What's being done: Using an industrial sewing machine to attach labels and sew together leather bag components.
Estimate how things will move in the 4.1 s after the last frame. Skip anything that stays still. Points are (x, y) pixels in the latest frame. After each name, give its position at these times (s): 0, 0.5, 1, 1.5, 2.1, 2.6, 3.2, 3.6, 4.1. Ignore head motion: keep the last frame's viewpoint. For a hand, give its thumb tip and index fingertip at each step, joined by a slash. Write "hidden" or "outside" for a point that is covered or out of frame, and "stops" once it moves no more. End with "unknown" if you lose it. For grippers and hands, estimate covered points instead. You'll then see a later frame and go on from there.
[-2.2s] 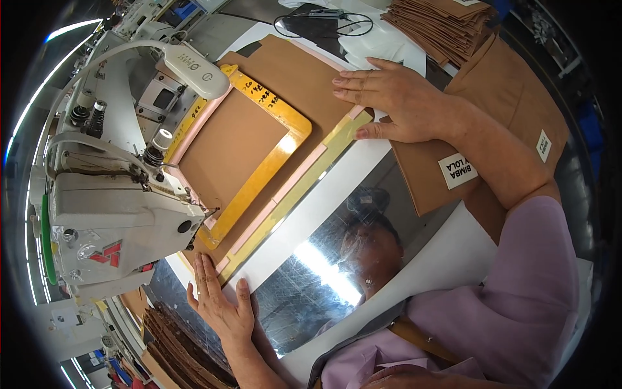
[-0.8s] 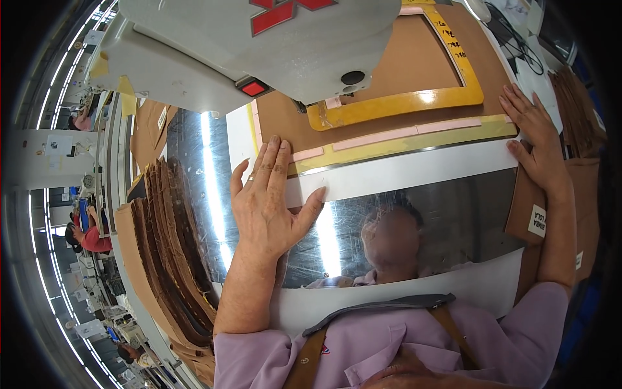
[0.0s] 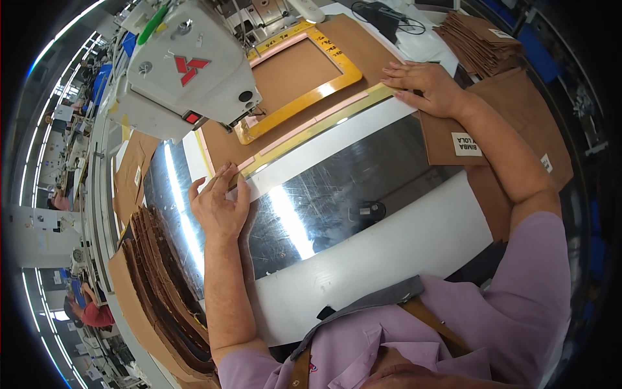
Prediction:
small brown pocket piece with BIMBA Y LOLA label: (453, 139) (453, 139) (453, 139) (453, 139) (453, 139) (453, 139) (457, 129) (456, 170) (382, 229)
large brown bag panel: (296, 92) (303, 84) (306, 81) (295, 88) (289, 88) (288, 89) (294, 92) stops
left hand: (239, 181)/(235, 168) (234, 170)/(231, 166) (234, 170)/(230, 164) (240, 166)/(236, 162) (241, 167)/(238, 166) (235, 168)/(233, 171) (233, 169)/(232, 179) (309, 178)/(295, 150) (336, 189)/(329, 187)
right hand: (400, 96)/(389, 82) (402, 93)/(398, 71) (403, 95)/(396, 77) (412, 91)/(403, 73) (412, 86)/(405, 73) (411, 88)/(404, 74) (440, 106)/(446, 92) (426, 120)/(428, 113) (373, 181)/(372, 170)

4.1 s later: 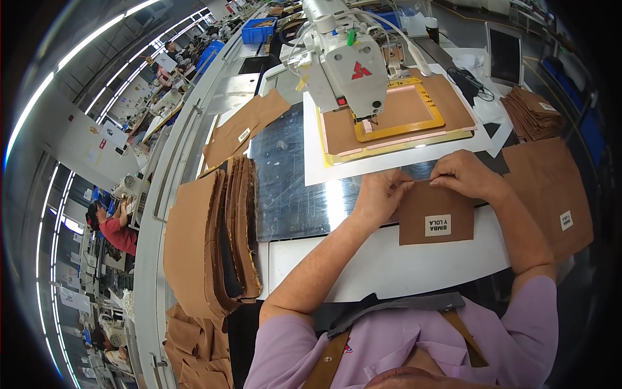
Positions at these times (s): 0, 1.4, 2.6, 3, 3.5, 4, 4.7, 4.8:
small brown pocket piece with BIMBA Y LOLA label: (436, 212) (420, 196) (420, 201) (415, 130) (396, 123) (394, 119) stops
left hand: (410, 186)/(406, 184) (381, 174)/(377, 177) (377, 170)/(374, 176) (337, 126)/(336, 124) (363, 110)/(359, 109) (360, 104)/(353, 106) (350, 107)/(346, 106) (347, 108)/(344, 107)
right hand: (436, 187)/(437, 181) (446, 163)/(450, 167) (430, 167)/(431, 164) (414, 107)/(416, 106) (392, 96)/(399, 97) (408, 93)/(413, 94) (410, 93)/(411, 91) (411, 94)/(410, 90)

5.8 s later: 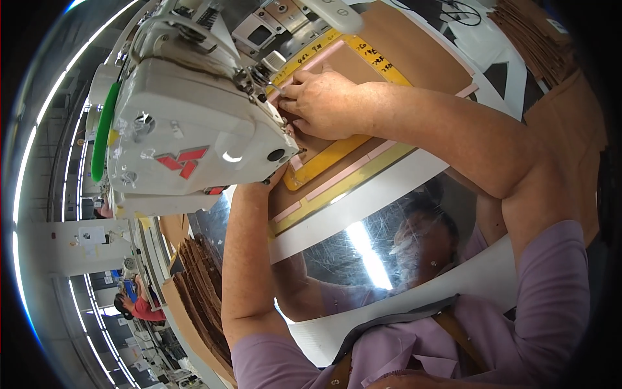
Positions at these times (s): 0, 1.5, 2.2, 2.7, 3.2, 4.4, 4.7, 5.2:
small brown pocket piece with BIMBA Y LOLA label: (326, 112) (325, 119) (331, 112) (330, 111) (330, 111) (343, 125) (352, 136) (367, 161)
large brown bag panel: (340, 112) (339, 118) (340, 114) (340, 113) (338, 112) (352, 127) (360, 139) (370, 165)
left hand: (289, 133)/(280, 121) (323, 179)/(307, 151) (356, 183)/(328, 148) (362, 177)/(314, 149) (360, 173)/(314, 147) (351, 203)/(316, 165) (361, 225)/(327, 182) (372, 252)/(341, 207)
right hand: (298, 124)/(286, 104) (294, 120)/(285, 101) (302, 114)/(289, 96) (302, 115)/(289, 97) (301, 112)/(293, 95) (305, 125)/(305, 111) (329, 135)/(314, 122) (332, 165)/(323, 137)

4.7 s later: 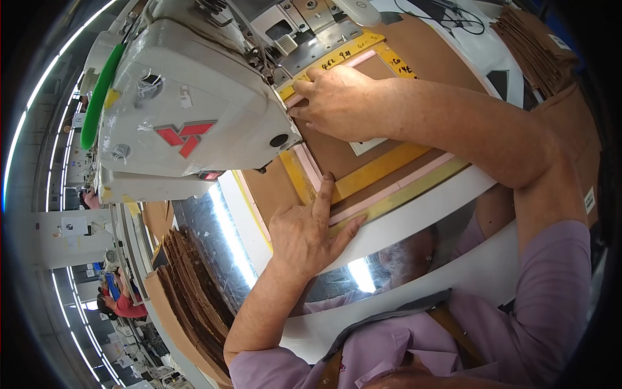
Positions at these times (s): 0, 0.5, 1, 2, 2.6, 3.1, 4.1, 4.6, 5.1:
small brown pocket piece with BIMBA Y LOLA label: (350, 128) (364, 153) (369, 166) (366, 165) (363, 168) (349, 172) (347, 167) (347, 173) (335, 176)
large brown bag panel: (358, 131) (367, 158) (373, 171) (370, 172) (370, 172) (359, 174) (368, 161) (363, 162) (353, 166)
left hand: (356, 218)/(323, 173) (366, 246)/(337, 199) (368, 218)/(340, 178) (354, 220)/(319, 163) (347, 211)/(304, 153) (334, 206)/(286, 159) (375, 170)/(356, 119) (380, 176)/(361, 121) (374, 184)/(358, 129)
right hand: (326, 126)/(310, 113) (329, 156)/(320, 128) (342, 172)/(331, 140) (362, 165)/(347, 123) (378, 161)/(360, 116) (390, 172)/(380, 118) (393, 168)/(378, 120) (420, 222)/(423, 199) (413, 220)/(416, 193)

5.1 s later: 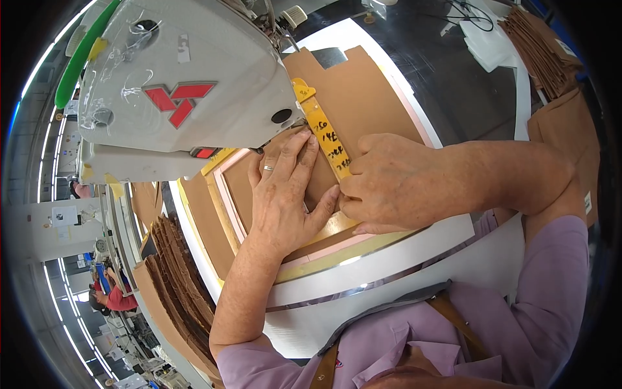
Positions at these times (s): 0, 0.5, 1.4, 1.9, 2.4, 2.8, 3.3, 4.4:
small brown pocket piece with BIMBA Y LOLA label: (292, 185) (272, 176) (243, 165) (229, 158) (223, 160) (242, 149) (298, 112) (582, 273)
large brown bag panel: (309, 175) (289, 162) (257, 153) (236, 149) (235, 144) (256, 127) (301, 98) (553, 214)
left hand: (332, 191)/(316, 139) (320, 201)/(311, 156) (294, 188)/(279, 148) (243, 220)/(216, 194) (203, 201)/(181, 193) (225, 190)/(203, 180) (242, 172)/(238, 178) (453, 283)/(454, 282)
right hand: (363, 229)/(369, 204) (348, 212)/(349, 184) (317, 155)/(303, 138) (300, 152)/(287, 133) (326, 123)/(321, 87) (358, 99)/(367, 65) (387, 67)/(395, 63) (598, 167)/(599, 159)

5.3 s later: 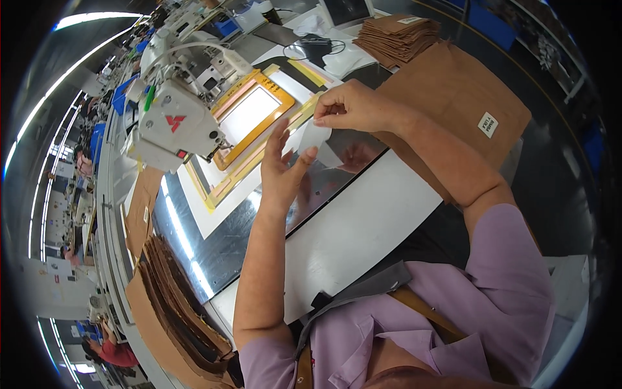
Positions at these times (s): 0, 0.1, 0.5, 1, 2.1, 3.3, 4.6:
white backing strip: (315, 138) (311, 147) (294, 177) (276, 196) (289, 192) (288, 185) (264, 147)
white backing strip: hidden hidden hidden hidden hidden (325, 149) (366, 65)
left hand: (311, 145)/(284, 124) (309, 145)/(295, 133) (291, 162)/(291, 161) (282, 195)/(280, 185) (291, 193)/(284, 192) (269, 192)/(269, 195) (245, 175)/(237, 170)
right hand: (323, 123)/(326, 120) (315, 132)/(318, 130) (318, 233)/(293, 221) (298, 262)/(291, 242) (296, 187)/(302, 180) (295, 135)/(300, 139) (290, 133)/(293, 123)

